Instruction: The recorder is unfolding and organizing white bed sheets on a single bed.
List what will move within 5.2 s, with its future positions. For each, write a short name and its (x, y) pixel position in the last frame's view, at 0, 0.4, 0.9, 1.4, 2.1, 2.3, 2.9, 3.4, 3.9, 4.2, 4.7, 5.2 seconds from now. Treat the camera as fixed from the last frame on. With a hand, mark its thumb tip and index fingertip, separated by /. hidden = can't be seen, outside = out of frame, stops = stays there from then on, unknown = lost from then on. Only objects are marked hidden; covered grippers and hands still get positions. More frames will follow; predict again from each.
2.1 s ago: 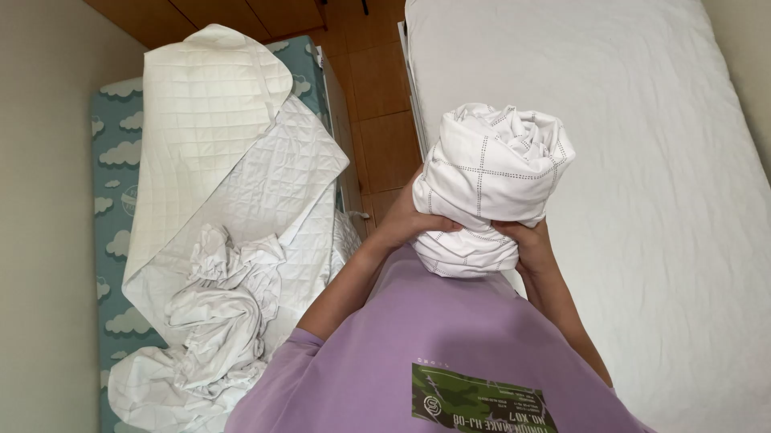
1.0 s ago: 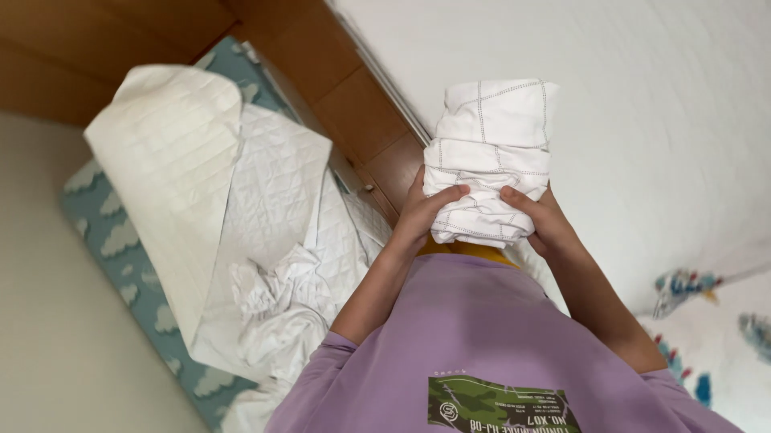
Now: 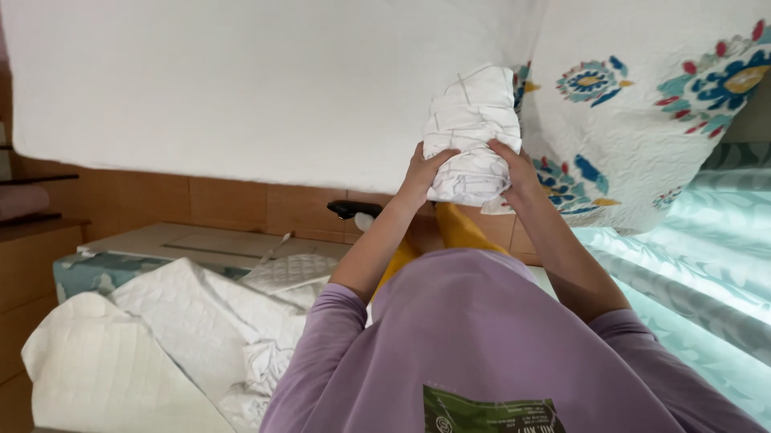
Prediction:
folded white checked sheet: (472, 135) (467, 119) (479, 132) stops
crumpled white fitted sheet: (263, 373) (263, 373) (263, 373) (263, 373) (263, 373) (263, 373) outside outside (313, 393) (317, 379) (336, 329) (342, 365)
left hand: (456, 151)/(442, 141) (465, 149)/(442, 128) (433, 157)/(430, 151) (360, 315)/(365, 302) outside/(338, 421) outside (357, 390)/(361, 397) outside outside outside outside/(306, 417) outside/(310, 410)
right hand: (492, 141)/(490, 136) (494, 136)/(511, 120) (459, 146)/(452, 141) (373, 266)/(367, 265) outside outside outside outside outside (278, 423)/(269, 417) (314, 315)/(307, 333) (315, 382)/(307, 384)

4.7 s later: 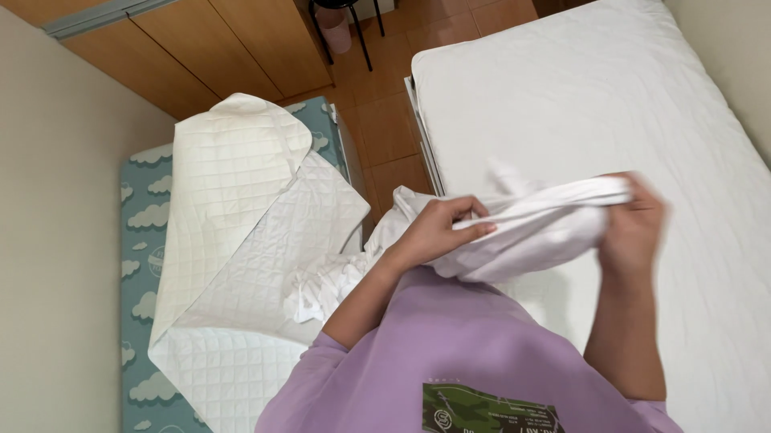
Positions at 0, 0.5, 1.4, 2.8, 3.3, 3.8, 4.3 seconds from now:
crumpled white fitted sheet: (494, 241) (526, 204) (590, 179) (605, 167) (590, 169) (560, 166) (542, 164)
left hand: (493, 228)/(485, 222) (513, 221)/(514, 218) (496, 225)/(497, 220) (531, 233)/(532, 209) (496, 206)/(501, 204) (486, 192)/(482, 208) (509, 230)/(517, 215)
right hand: (602, 193)/(596, 190) (495, 225)/(489, 219) (682, 196)/(671, 196) (583, 227)/(578, 214) (630, 225)/(639, 204) (557, 243)/(587, 194) (511, 236)/(526, 201)

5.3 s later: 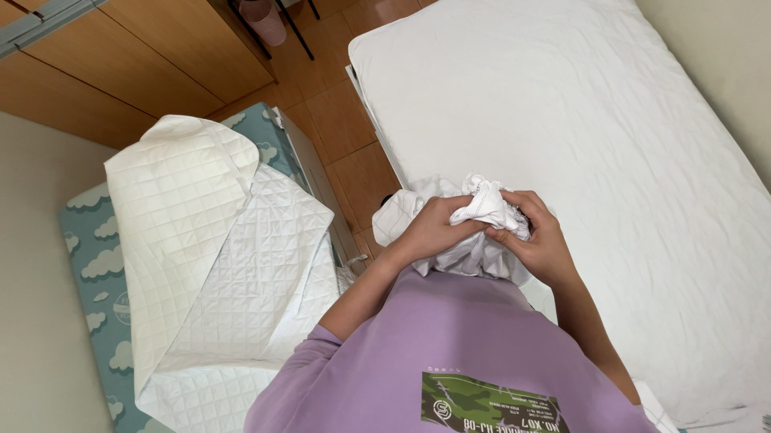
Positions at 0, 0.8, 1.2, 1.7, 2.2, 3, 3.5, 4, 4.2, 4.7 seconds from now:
crumpled white fitted sheet: (470, 231) (471, 232) (471, 230) (529, 224) (496, 225) (477, 231) (472, 225) stops
left hand: (485, 225)/(489, 211) (485, 226)/(489, 213) (483, 225)/(489, 210) (472, 222)/(467, 216) (468, 206)/(467, 215) (482, 222)/(484, 221) (481, 228)/(478, 214) (482, 229)/(481, 221) stops
right hand: (486, 231)/(494, 196) (485, 234)/(493, 199) (481, 247)/(491, 199) (725, 200)/(678, 208) (587, 197)/(580, 182) (497, 237)/(504, 200) (476, 250)/(482, 207) stops

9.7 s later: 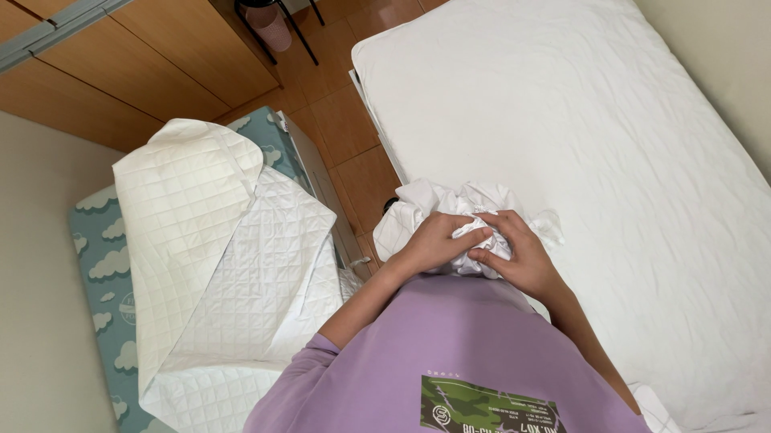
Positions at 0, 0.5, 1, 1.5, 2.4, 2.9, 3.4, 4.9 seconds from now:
crumpled white fitted sheet: (470, 226) (469, 225) (466, 228) (462, 223) (459, 224) (507, 227) (504, 230) (460, 219)
left hand: (488, 234)/(480, 229) (487, 233)/(479, 229) (483, 236)/(478, 233) (481, 231)/(470, 227) (475, 211)/(475, 213) (476, 238)/(465, 222) (471, 230)/(465, 229) (481, 229)/(474, 224)
right hand: (470, 255)/(475, 216) (470, 255)/(474, 215) (467, 257)/(471, 218) (467, 254)/(474, 208) (475, 242)/(486, 194) (576, 208)/(580, 194) (588, 210)/(593, 200) (499, 232)/(498, 208)

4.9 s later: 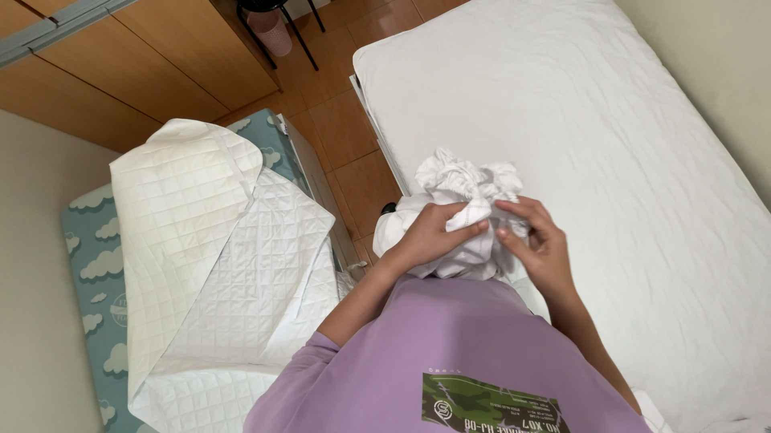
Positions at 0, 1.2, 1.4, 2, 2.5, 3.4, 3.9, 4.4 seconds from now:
crumpled white fitted sheet: (464, 216) (498, 223) (515, 223) (476, 218) (534, 207) (531, 215) (476, 226) (529, 212)
left hand: (486, 227)/(477, 221) (468, 231)/(462, 220) (462, 222)/(459, 214) (505, 231)/(499, 227) (452, 208)/(451, 198) (434, 193)/(445, 174) (475, 204)/(482, 205) (473, 209)/(479, 203)
right hand: (503, 230)/(503, 206) (565, 220)/(566, 209) (613, 212)/(616, 209) (498, 235)/(511, 191) (661, 193)/(667, 178) (652, 196)/(647, 210) (482, 244)/(490, 206) (647, 184)/(621, 180)

